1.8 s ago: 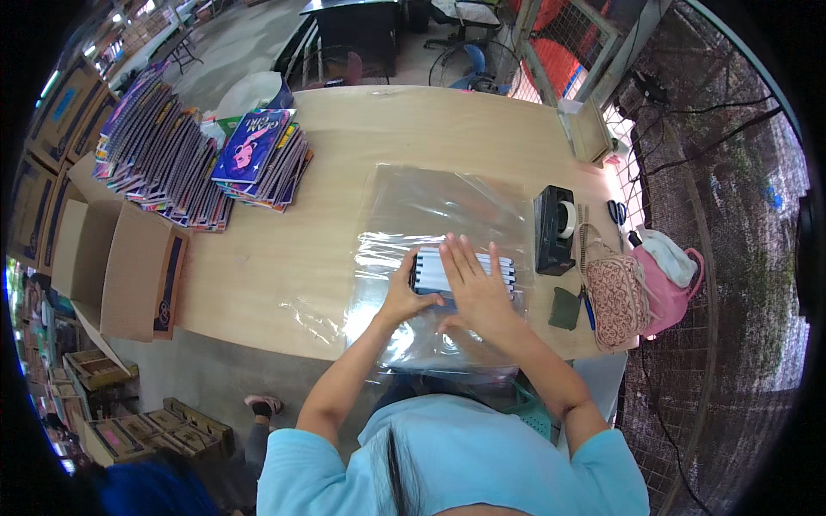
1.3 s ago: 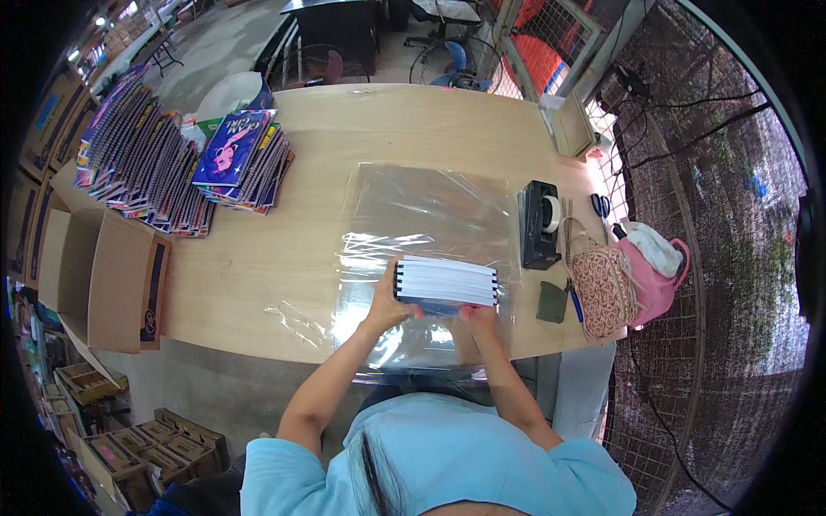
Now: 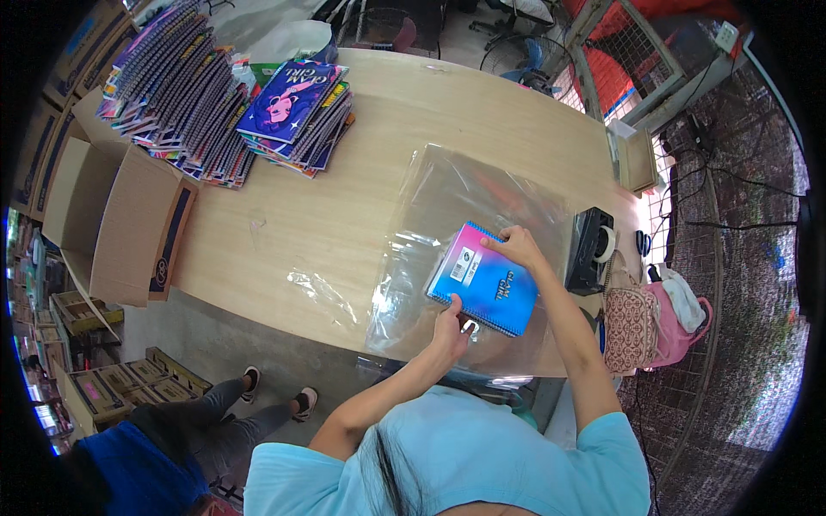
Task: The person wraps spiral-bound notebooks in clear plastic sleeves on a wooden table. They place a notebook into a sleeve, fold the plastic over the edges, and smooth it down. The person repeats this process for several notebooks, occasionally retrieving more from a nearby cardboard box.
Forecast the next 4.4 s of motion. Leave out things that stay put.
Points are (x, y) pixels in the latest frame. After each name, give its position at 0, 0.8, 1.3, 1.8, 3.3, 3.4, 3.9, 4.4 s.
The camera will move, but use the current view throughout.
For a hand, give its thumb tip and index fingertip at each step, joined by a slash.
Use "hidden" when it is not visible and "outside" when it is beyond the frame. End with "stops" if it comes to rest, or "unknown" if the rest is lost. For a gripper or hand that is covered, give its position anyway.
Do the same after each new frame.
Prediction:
left hand: (453, 291)/(465, 297) (455, 326)/(457, 314) (415, 352)/(428, 338) (415, 299)/(425, 273) (487, 347)/(505, 312) (485, 347)/(505, 313) (482, 346)/(504, 315) (491, 330)/(501, 296)
right hand: (481, 243)/(503, 247) (453, 360)/(469, 322) (457, 350)/(461, 325) (466, 363)/(468, 355) (561, 260)/(563, 260) (539, 238)/(542, 240) (504, 213)/(506, 207) (507, 222)/(504, 215)

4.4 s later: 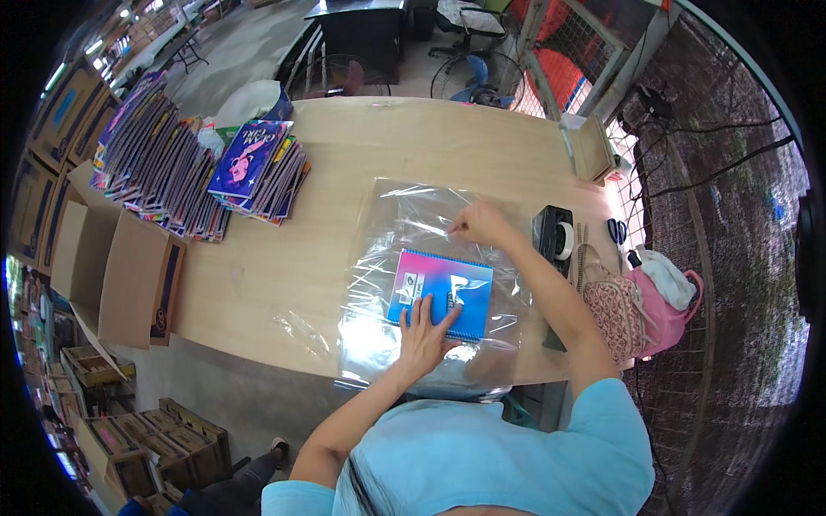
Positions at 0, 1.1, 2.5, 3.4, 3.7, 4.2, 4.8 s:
clear plastic wrapping sheet: (436, 280) (440, 297) (444, 296) (443, 297) (442, 296) (442, 295) (441, 278)
left hand: (457, 345)/(460, 310) (456, 336)/(448, 290) (427, 329)/(430, 296) (430, 332)/(430, 298) (437, 325)/(435, 291) (420, 331)/(417, 324) (425, 328)/(390, 276)
right hand: (460, 239)/(457, 233) (442, 299)/(442, 298) (558, 283)/(567, 277) (457, 288)/(476, 260) (448, 310)/(493, 273) (426, 270)/(439, 237) (456, 310)/(484, 273)

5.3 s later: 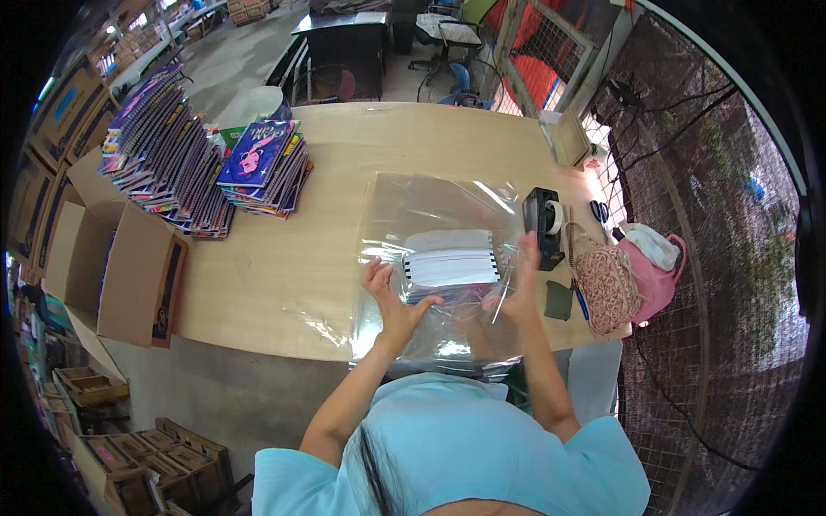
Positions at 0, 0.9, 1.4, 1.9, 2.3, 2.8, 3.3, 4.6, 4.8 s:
left hand: (443, 298)/(397, 265) (417, 334)/(454, 282) (416, 337)/(463, 293) (425, 324)/(443, 280) (419, 314)/(438, 270) (416, 316)/(434, 273) (428, 303)/(445, 270) (449, 282)/(432, 254) (444, 265)/(418, 234)
right hand: (480, 297)/(518, 240) (487, 260)/(477, 255) (440, 281)/(438, 222) (437, 242)/(455, 196) (556, 244)/(557, 250) (534, 270)/(531, 268) (442, 253)/(444, 183) (475, 262)/(481, 256) (469, 256)/(474, 250)

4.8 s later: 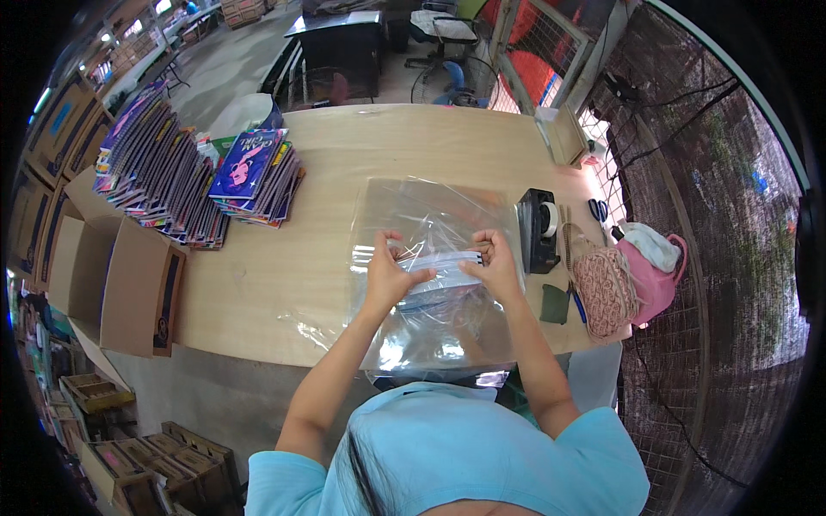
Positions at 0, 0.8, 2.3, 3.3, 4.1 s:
bundle of Glam Girl spiral notebooks: (439, 275) (440, 278) (438, 270) (450, 281) (439, 292)
clear plastic wrapping sheet: (439, 267) (437, 277) (437, 272) (450, 279) (439, 287)
left hand: (433, 274)/(407, 243) (412, 284)/(416, 280) (426, 283)/(429, 248) (419, 315)/(379, 247) (400, 313)/(397, 280)
right hand: (460, 263)/(465, 256) (442, 303)/(437, 296) (481, 287)/(477, 294) (464, 312)/(470, 282) (482, 339)/(493, 335)

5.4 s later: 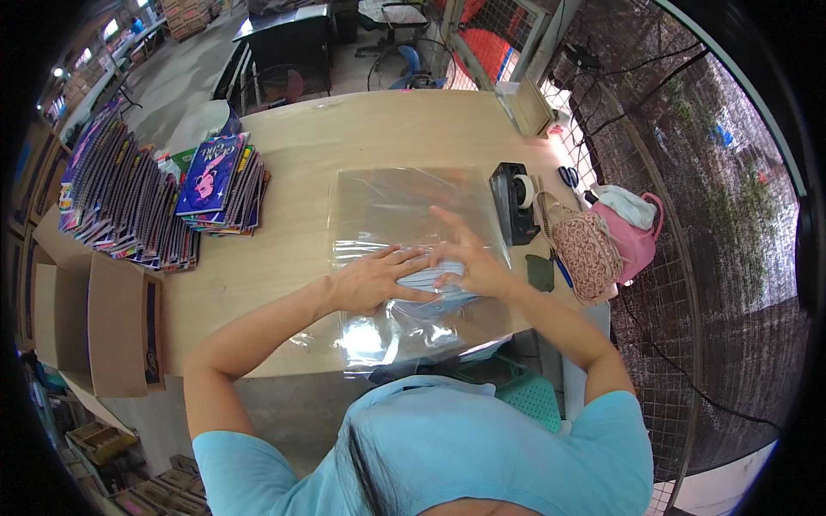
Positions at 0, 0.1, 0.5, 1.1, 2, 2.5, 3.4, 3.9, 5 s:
left hand: (391, 312)/(437, 300) (398, 311)/(439, 292) (417, 357)/(426, 325) (405, 333)/(437, 289) (388, 338)/(432, 290) (394, 334)/(436, 289) (392, 195)/(332, 136) (426, 300)/(408, 253) (411, 264)/(413, 260)
right hand: (435, 286)/(429, 251) (431, 281)/(436, 217) (429, 275)/(439, 197) (450, 389)/(435, 360) (523, 242)/(521, 245) (428, 272)/(450, 200) (490, 285)/(494, 271) (484, 287)/(494, 270) (454, 263)/(446, 246)

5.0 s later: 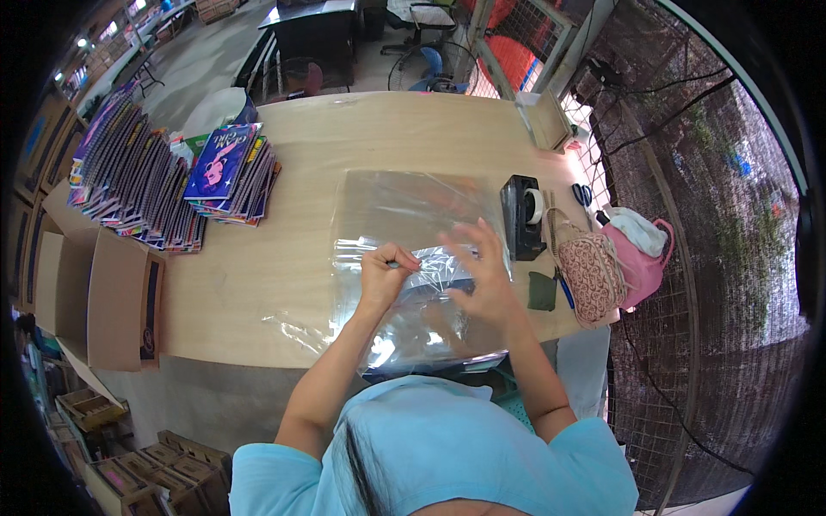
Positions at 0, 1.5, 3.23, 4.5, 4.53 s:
bundle of Glam Girl spiral notebooks: (432, 273) (431, 269) (70, 278) (91, 267) (91, 267)
clear plastic wrapping sheet: (430, 271) (434, 270) (71, 277) (91, 267) (91, 267)
left hand: (409, 271)/(411, 268) (419, 290)/(426, 249) (112, 346)/(94, 345) (220, 166)/(212, 169) (220, 168)/(213, 170)
right hand: (452, 275)/(445, 258) (527, 256)/(524, 260) (57, 283)/(55, 251) (258, 169)/(279, 175) (252, 169)/(273, 176)

